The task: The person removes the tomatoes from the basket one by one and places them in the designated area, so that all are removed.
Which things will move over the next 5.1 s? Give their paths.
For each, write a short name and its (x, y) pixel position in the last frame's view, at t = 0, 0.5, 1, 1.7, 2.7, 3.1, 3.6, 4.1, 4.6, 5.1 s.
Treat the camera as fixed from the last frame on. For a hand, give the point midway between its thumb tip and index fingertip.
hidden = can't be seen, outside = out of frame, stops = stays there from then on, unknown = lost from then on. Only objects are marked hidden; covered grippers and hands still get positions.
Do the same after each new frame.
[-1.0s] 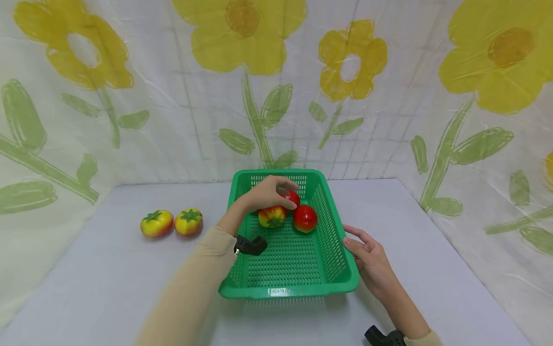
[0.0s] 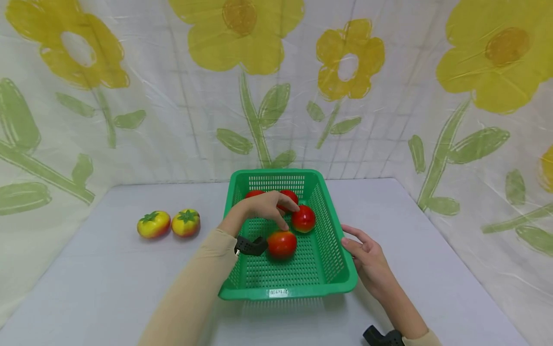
red and yellow tomato: hidden (282, 240) (281, 231) (284, 235) (289, 241) (289, 244) (290, 243) (290, 235) (284, 219) (272, 213)

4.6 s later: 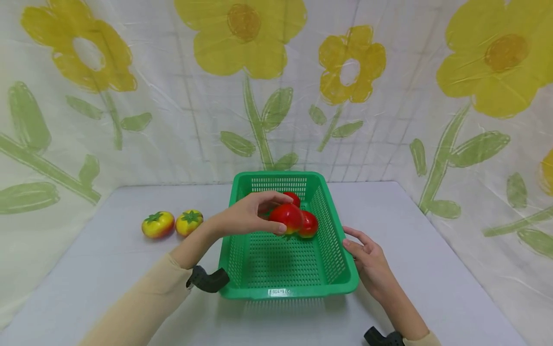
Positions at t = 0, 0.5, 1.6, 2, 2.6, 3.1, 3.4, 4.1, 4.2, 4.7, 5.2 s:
red and yellow tomato: (286, 220) (274, 214) (230, 207) (195, 213) (142, 216) (115, 226) (115, 226) (124, 232) stops
left hand: (285, 217) (271, 209) (224, 202) (189, 205) (136, 211) (108, 218) (109, 219) (118, 224) (117, 225) stops

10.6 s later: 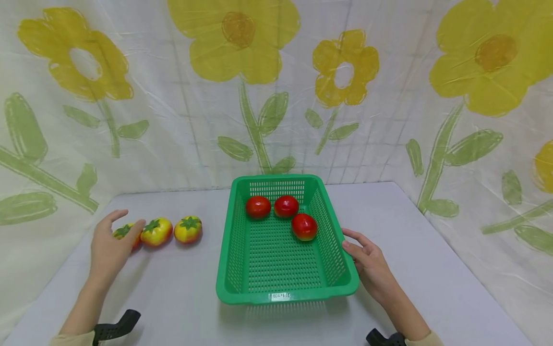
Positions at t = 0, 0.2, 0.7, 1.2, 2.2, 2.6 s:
left hand: (129, 216) (134, 213) (151, 210) (190, 214) (309, 195) (305, 210)

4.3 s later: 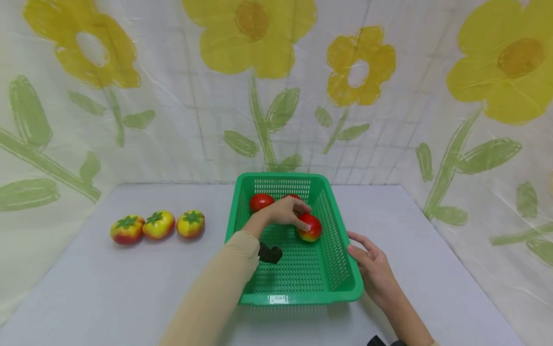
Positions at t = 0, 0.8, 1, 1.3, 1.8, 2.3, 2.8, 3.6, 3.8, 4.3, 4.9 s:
left hand: (307, 219) (308, 230) (308, 231) (309, 233) (312, 231) stops

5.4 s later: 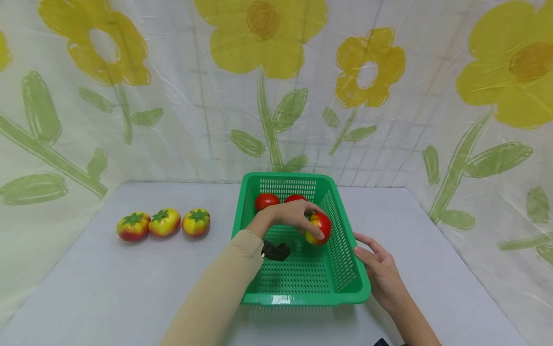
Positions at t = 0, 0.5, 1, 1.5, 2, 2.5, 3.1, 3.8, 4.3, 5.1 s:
red and yellow tomato: (317, 229) (318, 223) (306, 212) (292, 208) (275, 210) (253, 204) (212, 211) (184, 239) (178, 245) (182, 248)
left hand: (320, 227) (319, 220) (308, 210) (294, 204) (277, 205) (253, 199) (209, 208) (182, 233) (176, 240) (181, 244)

